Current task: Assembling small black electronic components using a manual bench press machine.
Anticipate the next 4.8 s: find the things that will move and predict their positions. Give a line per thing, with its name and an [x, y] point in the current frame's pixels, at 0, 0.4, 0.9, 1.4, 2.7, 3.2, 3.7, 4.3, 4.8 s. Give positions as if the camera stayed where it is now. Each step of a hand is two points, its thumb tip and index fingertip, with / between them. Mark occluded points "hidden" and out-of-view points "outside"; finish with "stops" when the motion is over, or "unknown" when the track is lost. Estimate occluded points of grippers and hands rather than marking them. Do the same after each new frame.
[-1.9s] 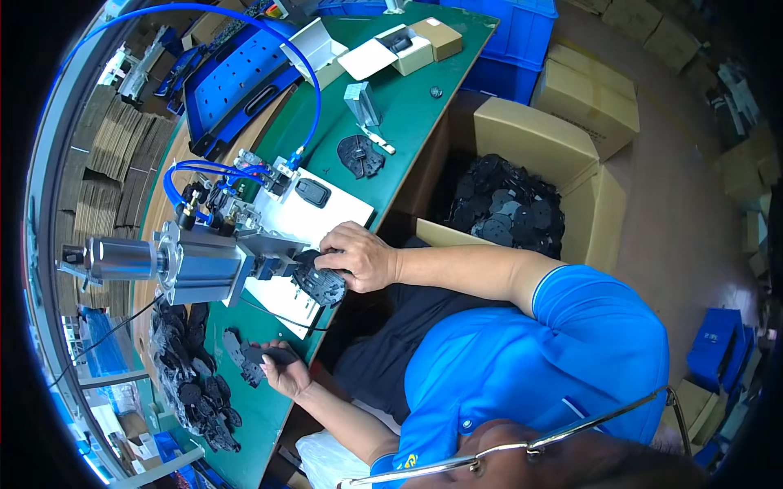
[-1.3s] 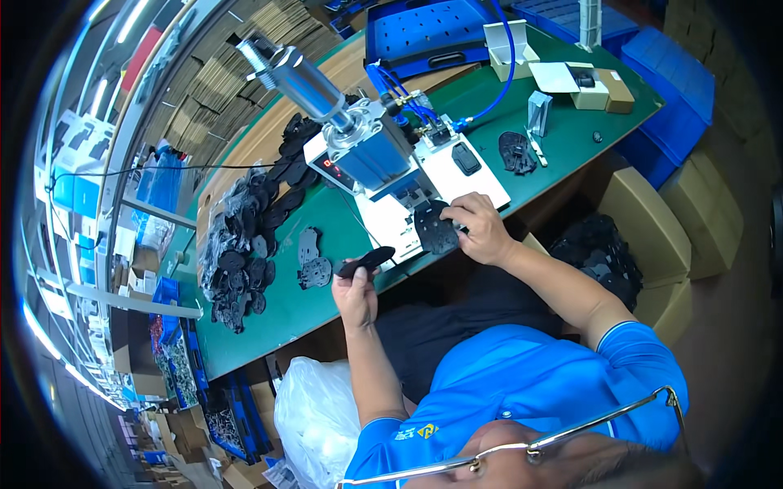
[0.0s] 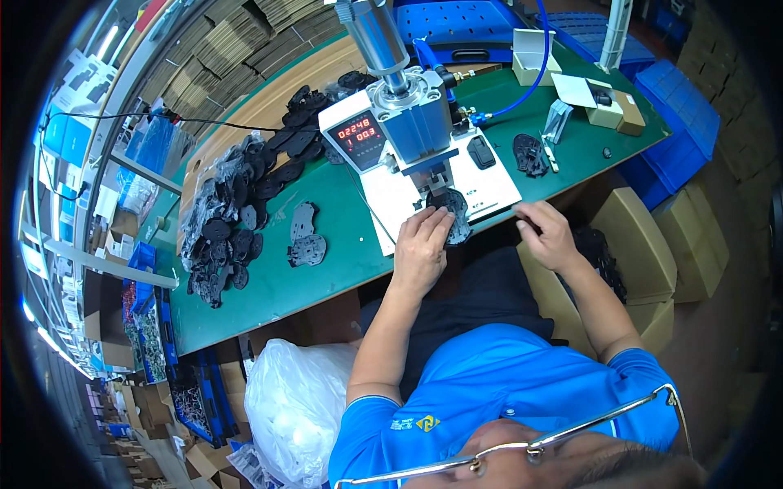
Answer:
black oval plastic plate: [450, 215] [454, 216] [446, 217] [448, 217] [469, 223] [582, 244] hidden hidden hidden
black oval plastic plate: [307, 251] [307, 251] [308, 255] [339, 262] [423, 236] [449, 215] stops
left hand: [431, 242]/[451, 214] [439, 246]/[453, 214] [312, 269]/[294, 250] [362, 276]/[331, 257] [413, 259]/[421, 234] [438, 238]/[448, 212] [435, 245]/[448, 212] [380, 232]/[365, 206] [314, 217]/[293, 211]
right hand: [523, 225]/[517, 209] [476, 225]/[462, 205] [469, 224]/[457, 207] [472, 224]/[459, 206] [481, 229]/[478, 212] [585, 250]/[589, 238] [522, 225]/[518, 200] [474, 222]/[461, 206] [471, 223]/[459, 208]

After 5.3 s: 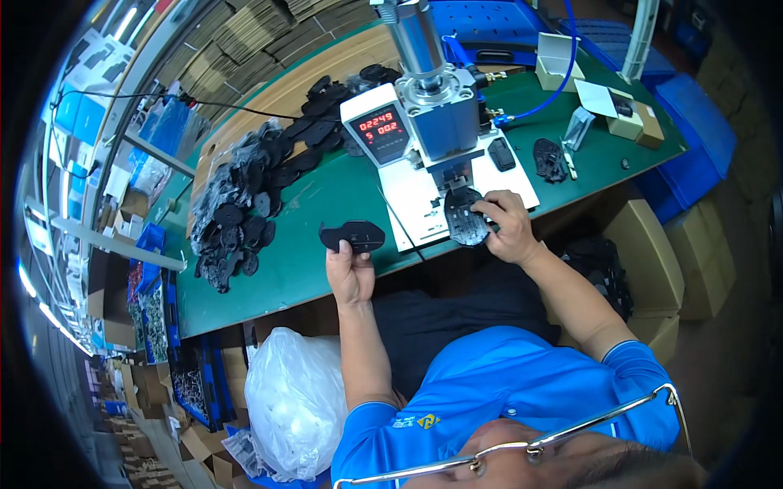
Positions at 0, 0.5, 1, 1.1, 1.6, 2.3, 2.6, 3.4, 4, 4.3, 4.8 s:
black oval plastic plate: [466, 216] [467, 213] [565, 242] [581, 246] hidden hidden hidden hidden hidden hidden hidden
black oval plastic plate: [352, 237] [381, 240] [467, 216] [468, 216] [467, 215] [467, 220] [465, 220] [467, 220] [467, 219] [469, 209] [553, 251]
bunch of black plastic plates: hidden hidden hidden hidden hidden [333, 134] [333, 134] [336, 134] [321, 145] stops
left hand: [342, 242]/[339, 224] [381, 246]/[376, 232] [447, 236]/[464, 213] [447, 237]/[463, 214] [448, 239]/[466, 213] [461, 246]/[466, 212] [365, 176]/[360, 171] [360, 132]/[353, 128] [364, 139]/[342, 124] [356, 140]/[344, 133] [365, 141]/[342, 130]
right hand: [487, 225]/[477, 207] [487, 219]/[477, 205] [565, 251]/[566, 235] [580, 254]/[583, 240] [567, 241]/[570, 215] [496, 230]/[482, 213] [495, 230]/[487, 214] [499, 229]/[495, 217] [495, 230]/[493, 216] [495, 221]/[491, 205] [569, 260]/[569, 246]

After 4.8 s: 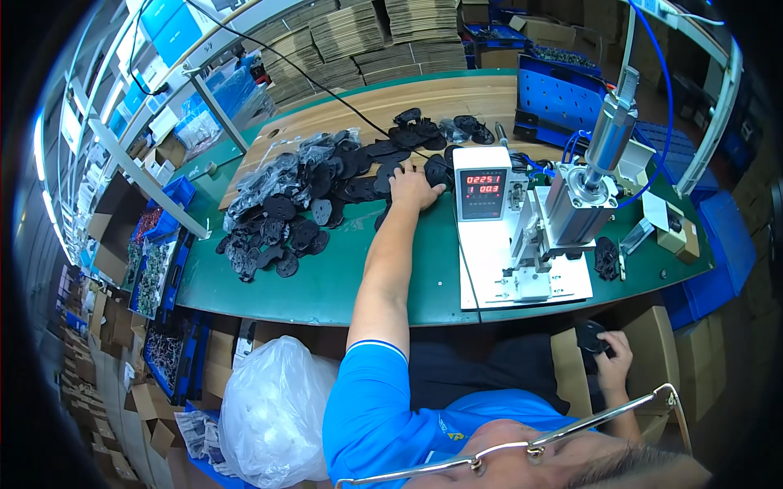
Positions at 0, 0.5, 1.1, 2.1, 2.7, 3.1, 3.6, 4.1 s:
bunch of black plastic plates: [414, 175] [399, 175] [396, 209] stops
bunch of black plastic plates: [415, 130] [415, 130] [415, 130] [418, 143] [396, 189] [413, 191] stops
small bunch of black plastic plates: [467, 130] [467, 130] [467, 130] [467, 130] [467, 130] [467, 130] [468, 133] [414, 155]
left hand: [441, 187]/[420, 168] [417, 179]/[412, 173] [402, 254]/[409, 226] [436, 144]/[418, 125] [404, 204]/[395, 173] [427, 154]/[419, 133] [486, 147]/[487, 124] [416, 165]/[419, 142]
right hand: [596, 349]/[600, 336] [609, 352]/[618, 338] [592, 319]/[590, 312] [592, 292]/[599, 275] [592, 279]/[593, 275] [592, 280]/[593, 277] [588, 293]/[597, 277] [589, 282]/[595, 271]

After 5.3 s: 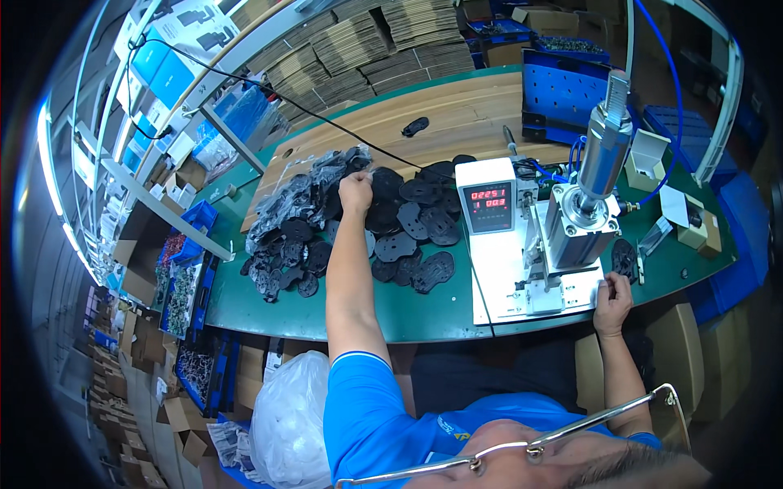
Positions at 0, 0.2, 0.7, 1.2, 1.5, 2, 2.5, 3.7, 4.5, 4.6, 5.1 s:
black oval plastic plate: [432, 271] [432, 271] [432, 271] [432, 271] [432, 271] [432, 271] [432, 271] [431, 308] [529, 327] [542, 316] [546, 300]
black oval plastic plate: [387, 185] [370, 180] [360, 265] [356, 273] [353, 275] [352, 288] stops
small clear plastic bag: [380, 182] [365, 178] [353, 262] [353, 268] [352, 269] [300, 283] hidden hidden hidden hidden hidden
left hand: [367, 175]/[365, 177] [354, 174]/[355, 176] [326, 260]/[328, 261] [365, 278]/[355, 266] [347, 263]/[345, 261] [276, 296]/[278, 291] [308, 435]/[309, 438] [444, 332]/[430, 305] [514, 344]/[526, 331] [530, 334]/[540, 321] [535, 320]/[545, 305]
right hand: [604, 281]/[606, 277] [603, 280]/[605, 275] [602, 274]/[602, 268] [603, 274]/[604, 267] [604, 277]/[605, 270] [612, 274]/[613, 268] [612, 270]/[613, 263] [606, 273]/[607, 267] [603, 286]/[603, 278] [602, 292]/[604, 282] [562, 323]/[562, 297]

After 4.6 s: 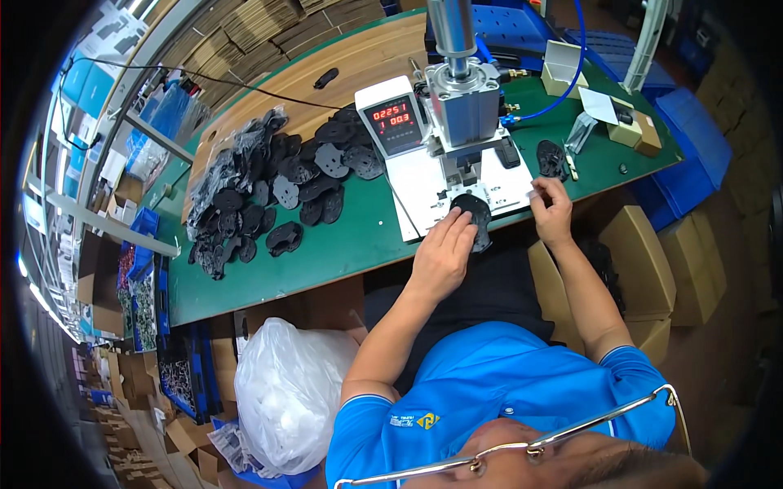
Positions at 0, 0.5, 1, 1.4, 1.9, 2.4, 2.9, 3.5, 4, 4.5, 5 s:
black oval plastic plate: [472, 221] [477, 205] [476, 208] [475, 208] [493, 205] [503, 201] [477, 206] [549, 230] [585, 254] hidden hidden
black oval plastic plate: hidden hidden hidden hidden [347, 230] [371, 242] [373, 273] [472, 211] [474, 207] [457, 211] [469, 212]
left hand: [465, 241]/[471, 225] [468, 228]/[475, 210] [420, 239]/[404, 212] [292, 241]/[279, 220] [335, 231]/[327, 205] [410, 264]/[371, 243] [370, 279]/[364, 272] [452, 229]/[468, 207] [449, 230]/[469, 204] [441, 230]/[463, 204] [448, 233]/[466, 206]
right hand: [535, 193]/[535, 183] [498, 227]/[490, 200] [495, 225]/[486, 199] [488, 222]/[484, 198] [507, 213]/[497, 189] [514, 208]/[506, 185] [492, 217]/[488, 198] [550, 242]/[554, 224] [586, 255]/[595, 243] [551, 222]/[553, 202] [489, 222]/[478, 200]

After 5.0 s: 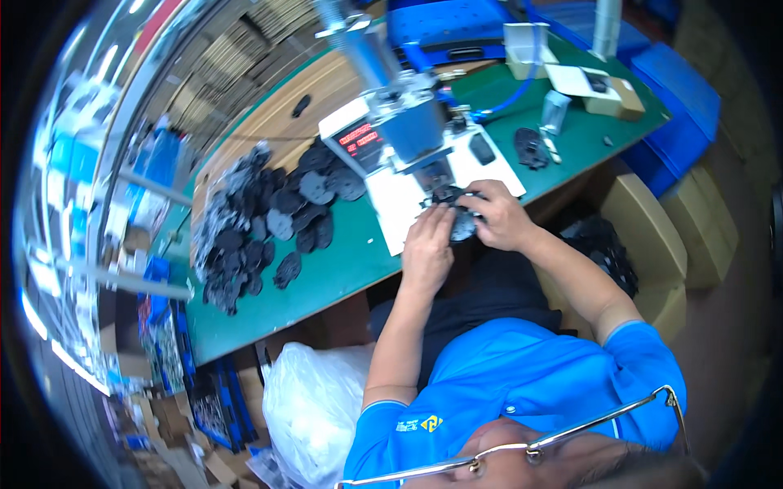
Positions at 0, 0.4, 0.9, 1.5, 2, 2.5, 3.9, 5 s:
black oval plastic plate: [288, 270] [288, 270] [307, 266] [375, 280] [456, 211] [456, 210] [454, 211] [458, 202]
black oval plastic plate: [456, 214] [462, 208] [461, 210] [455, 211] [559, 218] [573, 232] hidden hidden
black oval plastic plate: [323, 232] [323, 232] [323, 232] [323, 232] [323, 232] [323, 232] [345, 249] [368, 270]
grey-black oval plastic plate: hidden hidden hidden hidden hidden hidden [333, 233] [339, 214]
left hand: [439, 238]/[452, 209] [362, 246]/[338, 224] [325, 276]/[308, 274] [373, 292]/[372, 275] [443, 234]/[458, 206] [441, 236]/[458, 205] [369, 263]/[345, 257] [372, 287]/[361, 267]
right hand: [479, 220]/[463, 200] [483, 216]/[470, 196] [483, 217]/[469, 196] [477, 216]/[463, 198] [564, 229]/[565, 210] [578, 227]/[583, 201] [478, 215]/[467, 198] [469, 214]/[464, 195]

